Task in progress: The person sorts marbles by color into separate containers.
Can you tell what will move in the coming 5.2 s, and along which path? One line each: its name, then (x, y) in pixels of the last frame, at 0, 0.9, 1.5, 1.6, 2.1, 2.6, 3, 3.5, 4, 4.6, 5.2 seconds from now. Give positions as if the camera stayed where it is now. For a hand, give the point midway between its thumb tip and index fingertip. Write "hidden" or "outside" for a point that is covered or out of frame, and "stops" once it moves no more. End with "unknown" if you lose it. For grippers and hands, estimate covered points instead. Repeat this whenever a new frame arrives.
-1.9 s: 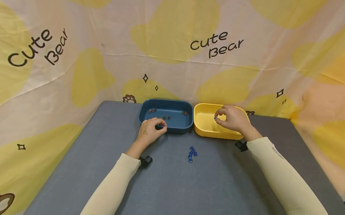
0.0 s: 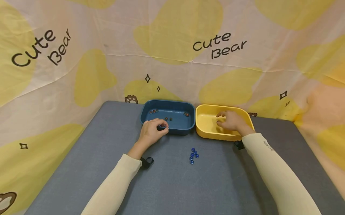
blue glass marble: (197, 156) (197, 156) (197, 156) (197, 156) (197, 156) (197, 156) (197, 156) (197, 156) (196, 156) (197, 155) (201, 147)
right hand: (215, 120) (218, 125) (213, 137) (210, 141) (202, 150) (198, 156) (196, 157) (195, 157) (195, 157) (195, 156) (199, 148)

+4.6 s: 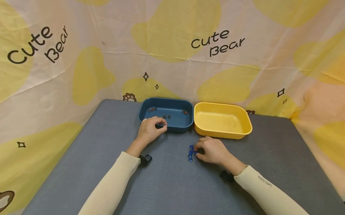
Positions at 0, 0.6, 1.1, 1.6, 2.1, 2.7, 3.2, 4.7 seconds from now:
blue glass marble: (196, 152) (200, 144) (208, 130) (215, 122) (214, 122) hidden hidden (231, 119)
right hand: (194, 154) (198, 145) (206, 131) (214, 123) (214, 124) (213, 123) (213, 123) (211, 133)

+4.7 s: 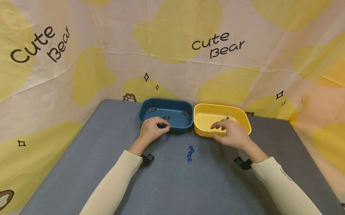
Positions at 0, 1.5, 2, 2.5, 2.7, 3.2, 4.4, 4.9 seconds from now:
blue glass marble: (190, 160) (190, 160) (190, 160) (190, 160) (190, 159) (192, 154) (208, 127) (211, 122)
right hand: (211, 133) (188, 161) (188, 161) (188, 161) (188, 160) (191, 155) (206, 128) (210, 124)

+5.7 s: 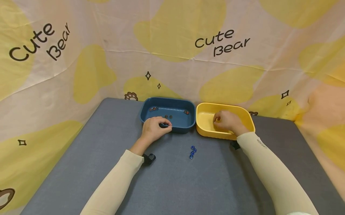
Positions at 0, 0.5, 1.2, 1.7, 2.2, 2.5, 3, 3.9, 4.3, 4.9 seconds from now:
right hand: (213, 123) (211, 121) (213, 123) (212, 129) (205, 138) (202, 144) (197, 149) (194, 151) stops

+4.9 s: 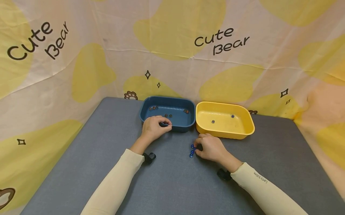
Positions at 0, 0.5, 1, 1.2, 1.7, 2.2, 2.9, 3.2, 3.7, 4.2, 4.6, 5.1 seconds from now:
blue glass marble: (195, 149) (197, 147) (203, 139) (206, 135) (214, 126) (219, 121) (220, 122) (219, 123) (219, 124) (225, 119) stops
right hand: (194, 150) (196, 147) (201, 139) (203, 136) (211, 127) (217, 122) (218, 123) (216, 123) (216, 123) (216, 121) (217, 120) (219, 122)

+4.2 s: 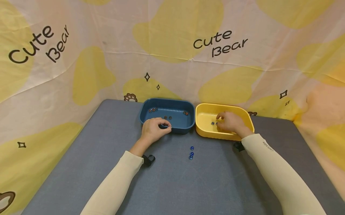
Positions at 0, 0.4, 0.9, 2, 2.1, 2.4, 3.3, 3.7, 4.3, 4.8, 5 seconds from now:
blue glass marble: (192, 148) (192, 148) (192, 148) (192, 148) (192, 148) (192, 148) (192, 148) (192, 148) (193, 148) (194, 145) (196, 142)
right hand: (216, 122) (216, 121) (218, 123) (205, 132) (203, 133) (196, 138) (191, 147) (190, 148) (190, 148) (192, 146) (193, 144)

